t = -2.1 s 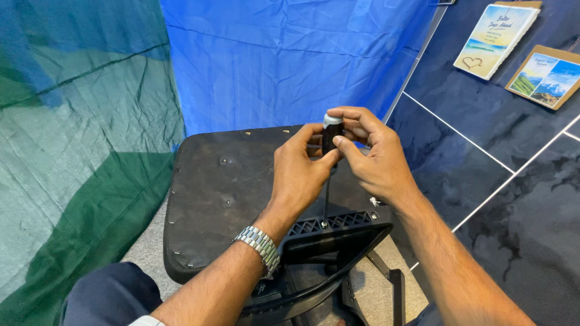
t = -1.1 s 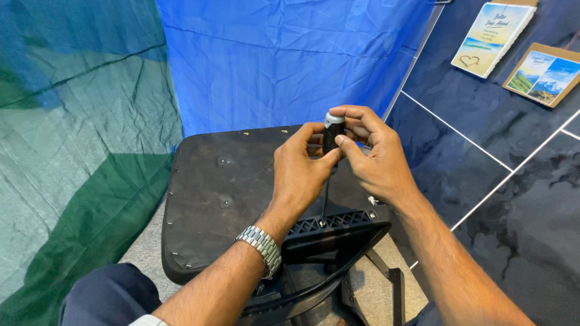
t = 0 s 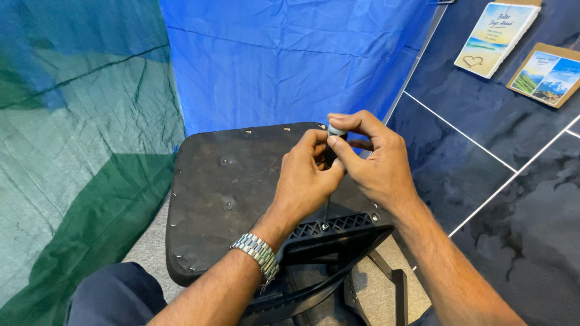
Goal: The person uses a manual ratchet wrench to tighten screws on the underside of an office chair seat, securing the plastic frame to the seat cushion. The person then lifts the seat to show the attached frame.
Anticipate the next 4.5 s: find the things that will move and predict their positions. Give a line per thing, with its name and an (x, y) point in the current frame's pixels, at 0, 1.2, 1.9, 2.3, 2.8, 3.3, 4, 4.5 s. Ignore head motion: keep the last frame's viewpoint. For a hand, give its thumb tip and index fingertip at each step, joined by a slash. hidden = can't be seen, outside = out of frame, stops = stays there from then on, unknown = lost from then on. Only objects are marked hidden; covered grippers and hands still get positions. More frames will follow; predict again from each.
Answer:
left hand: (343, 155)/(332, 144) (340, 152)/(319, 123) (350, 154)/(325, 139) (342, 155)/(322, 138) (339, 154)/(320, 131) (342, 158)/(324, 139) (341, 153)/(334, 136) (341, 151)/(333, 137)

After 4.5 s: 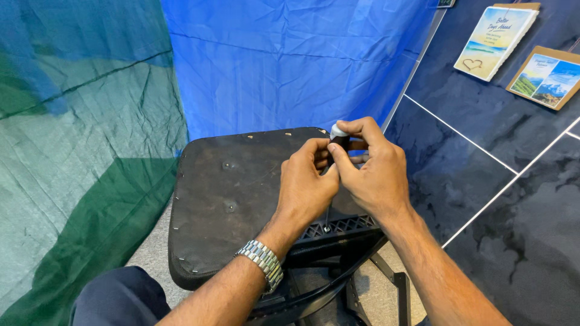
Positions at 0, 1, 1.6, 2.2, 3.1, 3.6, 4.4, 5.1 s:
left hand: (341, 156)/(333, 143) (342, 163)/(333, 147) (348, 166)/(337, 152) (342, 158)/(321, 141) (346, 166)/(320, 129) (348, 163)/(338, 151) (350, 160)/(332, 146) (349, 169)/(330, 136)
right hand: (331, 144)/(340, 127) (331, 144)/(342, 130) (334, 139)/(352, 132) (328, 145)/(343, 132) (334, 144)/(350, 131) (339, 144)/(351, 129) (335, 139)/(349, 134) (337, 143)/(354, 136)

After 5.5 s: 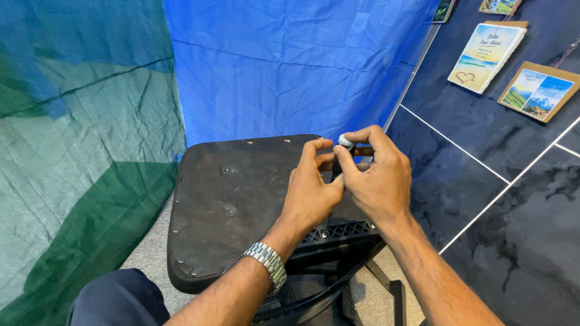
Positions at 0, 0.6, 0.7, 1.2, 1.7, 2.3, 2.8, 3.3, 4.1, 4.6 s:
left hand: (348, 172)/(328, 147) (348, 171)/(333, 144) (347, 171)/(334, 157) (348, 174)/(340, 158) (344, 179)/(338, 164) (343, 177)/(338, 165) (341, 176)/(335, 162) (339, 170)/(328, 160) (341, 167)/(337, 150) (342, 168)/(340, 150)
right hand: (337, 147)/(347, 140) (334, 153)/(348, 144) (334, 151)/(348, 140) (338, 149)/(348, 137) (335, 153)/(347, 143) (335, 155)/(346, 145) (328, 154)/(340, 147) (329, 152)/(341, 143) (331, 159)/(335, 140) (334, 157)/(338, 140)

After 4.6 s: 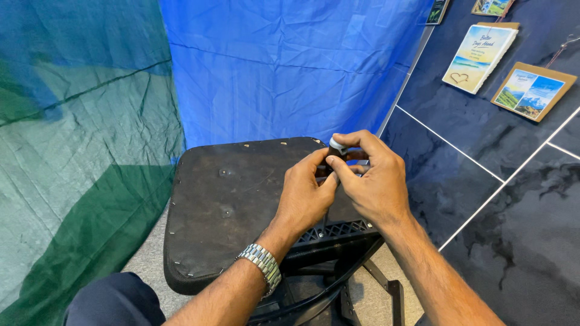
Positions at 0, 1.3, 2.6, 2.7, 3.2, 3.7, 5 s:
left hand: (340, 168)/(338, 150) (338, 169)/(337, 152) (342, 168)/(322, 161) (342, 168)/(322, 161) (344, 167)/(324, 162) (344, 168)/(320, 164) (342, 174)/(327, 163)

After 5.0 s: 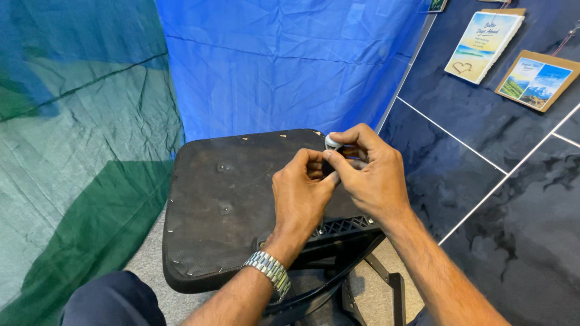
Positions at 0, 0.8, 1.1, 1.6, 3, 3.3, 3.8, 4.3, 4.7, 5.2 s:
left hand: (341, 167)/(326, 157) (339, 167)/(327, 149) (343, 165)/(334, 149) (340, 166)/(337, 146) (340, 167)/(321, 162) (345, 167)/(323, 163) (350, 167)/(327, 161) (351, 166)/(327, 160) (349, 170)/(330, 163) (339, 172)/(334, 157)
right hand: (328, 153)/(334, 143) (332, 157)/(338, 133) (332, 155)/(339, 132) (332, 155)/(339, 130) (325, 160)/(329, 139) (329, 158)/(333, 136) (336, 156)/(340, 135) stops

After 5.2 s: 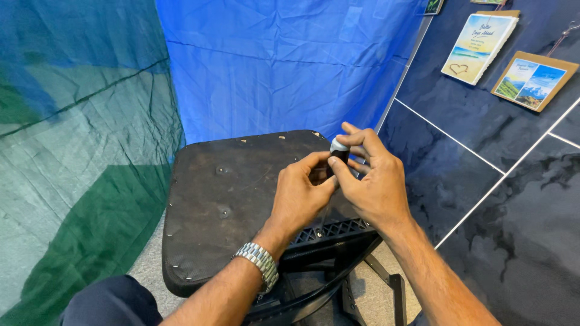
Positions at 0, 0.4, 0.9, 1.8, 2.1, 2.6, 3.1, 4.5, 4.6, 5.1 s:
black screwdriver with grey cap: (333, 171) (335, 175) (329, 172) (323, 174) (325, 178) (329, 177) (332, 171) (337, 223) (338, 224) (359, 226)
left hand: (340, 174)/(335, 159) (338, 176)/(337, 167) (339, 172)/(322, 165) (331, 169)/(321, 160) (329, 173)/(329, 166) (333, 174)/(334, 166) (347, 173)/(335, 157) (285, 233)/(287, 263) (285, 229)/(284, 262) (267, 224)/(265, 243)
right hand: (332, 157)/(342, 141) (326, 156)/(339, 147) (329, 156)/(334, 141) (320, 160)/(327, 147) (319, 161)/(329, 149) (321, 157)/(336, 148) (323, 161)/(333, 145) (317, 204)/(328, 213) (318, 206)/(330, 213) (338, 202)/(351, 214)

